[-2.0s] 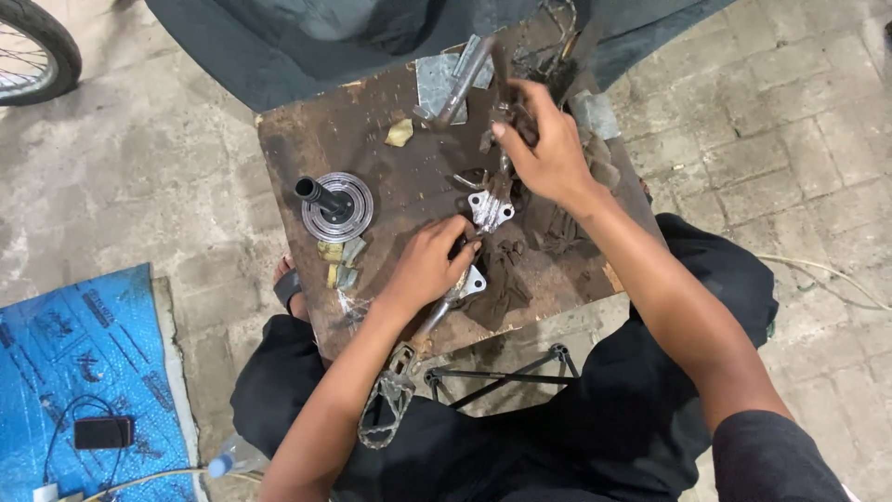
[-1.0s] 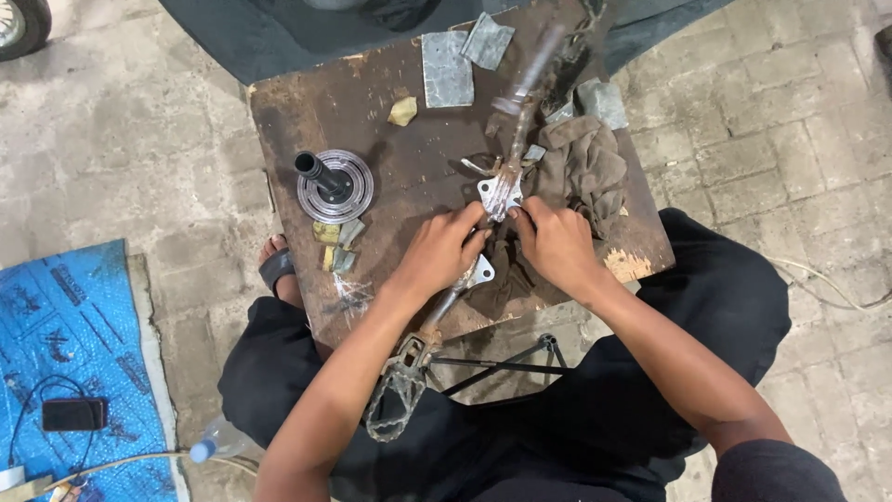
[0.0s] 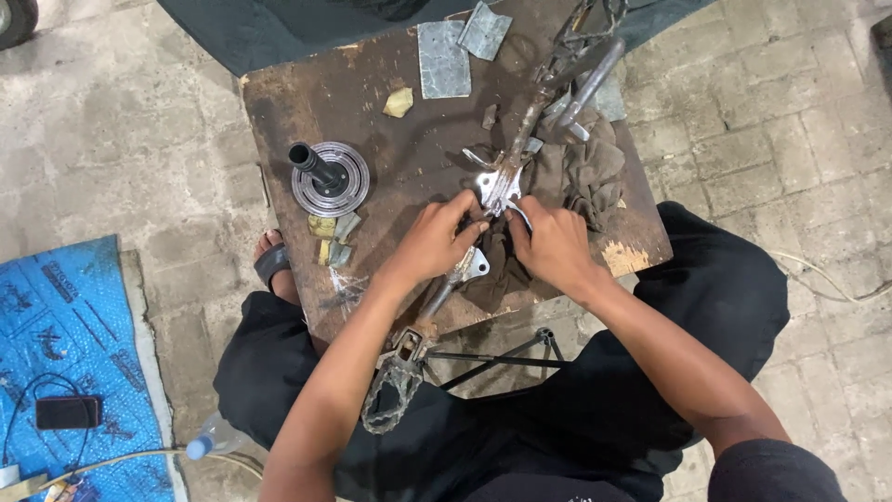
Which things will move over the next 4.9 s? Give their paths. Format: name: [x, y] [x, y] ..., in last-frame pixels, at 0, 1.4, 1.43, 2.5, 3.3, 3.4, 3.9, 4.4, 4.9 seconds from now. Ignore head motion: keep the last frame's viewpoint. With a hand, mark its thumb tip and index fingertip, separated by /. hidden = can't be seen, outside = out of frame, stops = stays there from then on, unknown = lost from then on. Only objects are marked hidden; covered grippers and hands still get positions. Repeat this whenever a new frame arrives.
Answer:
small folded gray sandpaper piece: [517, 209] [503, 209] stops
right hand: [513, 217]/[520, 216] [509, 217]/[515, 218] [509, 217]/[515, 219] [504, 223]/[505, 220] stops

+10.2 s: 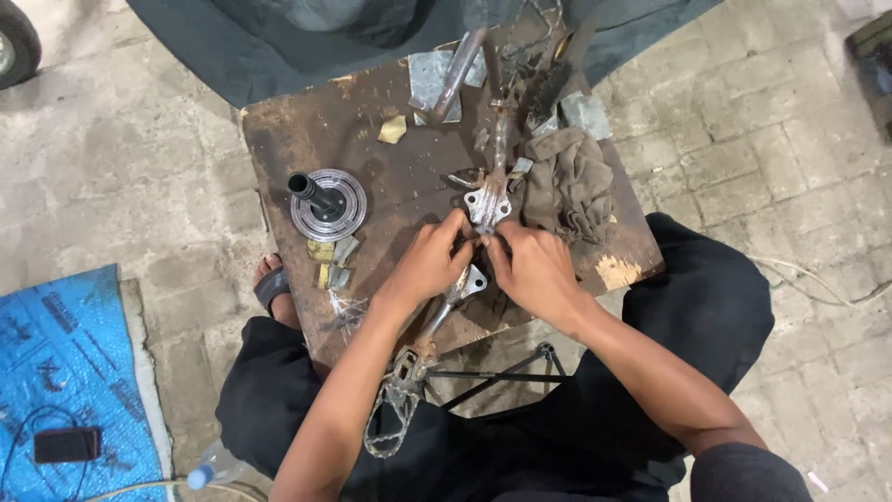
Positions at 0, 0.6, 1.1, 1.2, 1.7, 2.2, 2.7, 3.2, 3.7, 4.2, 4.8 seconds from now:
small folded gray sandpaper piece: [485, 230] [492, 222] [492, 225] [486, 227] [510, 219] [536, 194] [511, 195] [519, 206] stops
right hand: [489, 242]/[498, 247] [495, 234]/[502, 240] [490, 242]/[495, 246] [486, 244]/[492, 245] [501, 231]/[511, 231] [535, 195]/[532, 204] [518, 199]/[524, 208] [523, 207]/[526, 210] [520, 220]/[526, 215] [511, 226]/[527, 202] [511, 229]/[534, 207]

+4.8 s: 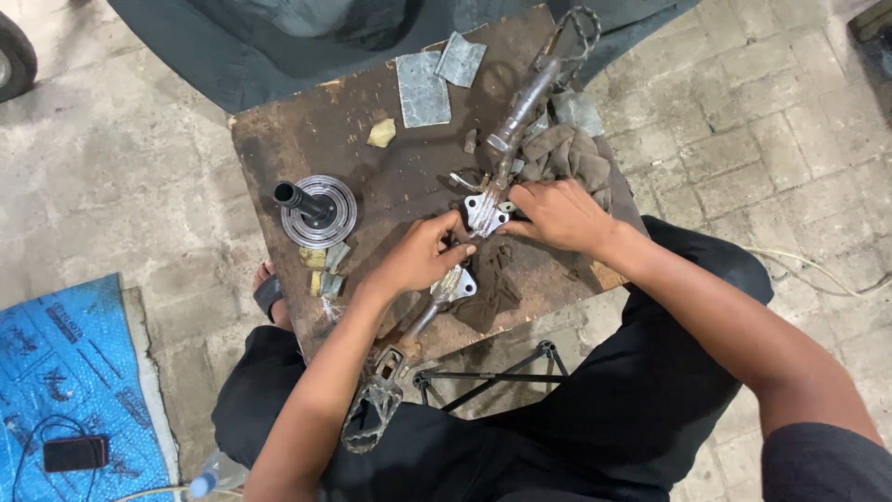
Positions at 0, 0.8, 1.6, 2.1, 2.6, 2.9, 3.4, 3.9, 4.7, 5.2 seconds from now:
small folded gray sandpaper piece: [507, 206] [506, 205] [514, 203] [515, 201] [513, 196] [512, 197] [506, 203] [514, 189] [501, 209] [505, 213]
left hand: [469, 246]/[466, 242] [472, 247]/[469, 240] [468, 247]/[467, 245] [465, 254]/[463, 247] [463, 249]/[459, 237] [466, 257]/[469, 243] [468, 264]/[465, 251] [465, 262]/[454, 225] [469, 263]/[480, 206] [465, 262]/[482, 209]
right hand: [503, 230]/[525, 207] [505, 228]/[526, 210] [502, 229]/[518, 218] [504, 221]/[514, 215] [500, 221]/[519, 218] [493, 222]/[515, 220] [494, 226]/[510, 222] [517, 186]/[529, 215] [507, 211]/[498, 205] [512, 218]/[499, 209]

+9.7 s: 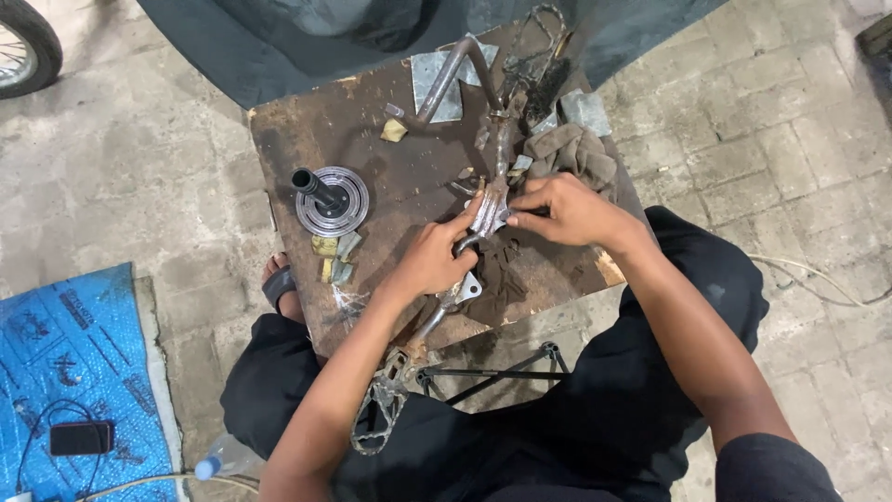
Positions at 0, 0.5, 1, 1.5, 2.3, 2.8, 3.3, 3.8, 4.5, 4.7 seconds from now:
small folded gray sandpaper piece: [505, 215] [504, 212] [508, 215] [510, 217] [511, 219] [509, 221] [508, 222] [532, 190] [510, 219] [508, 220]
right hand: [511, 219]/[501, 209] [509, 218]/[500, 207] [510, 216]/[497, 210] [510, 222]/[499, 213] [512, 220]/[499, 215] [511, 220]/[500, 214] [510, 224]/[500, 217] [532, 199]/[532, 195] [508, 221]/[497, 215] [507, 222]/[496, 213]

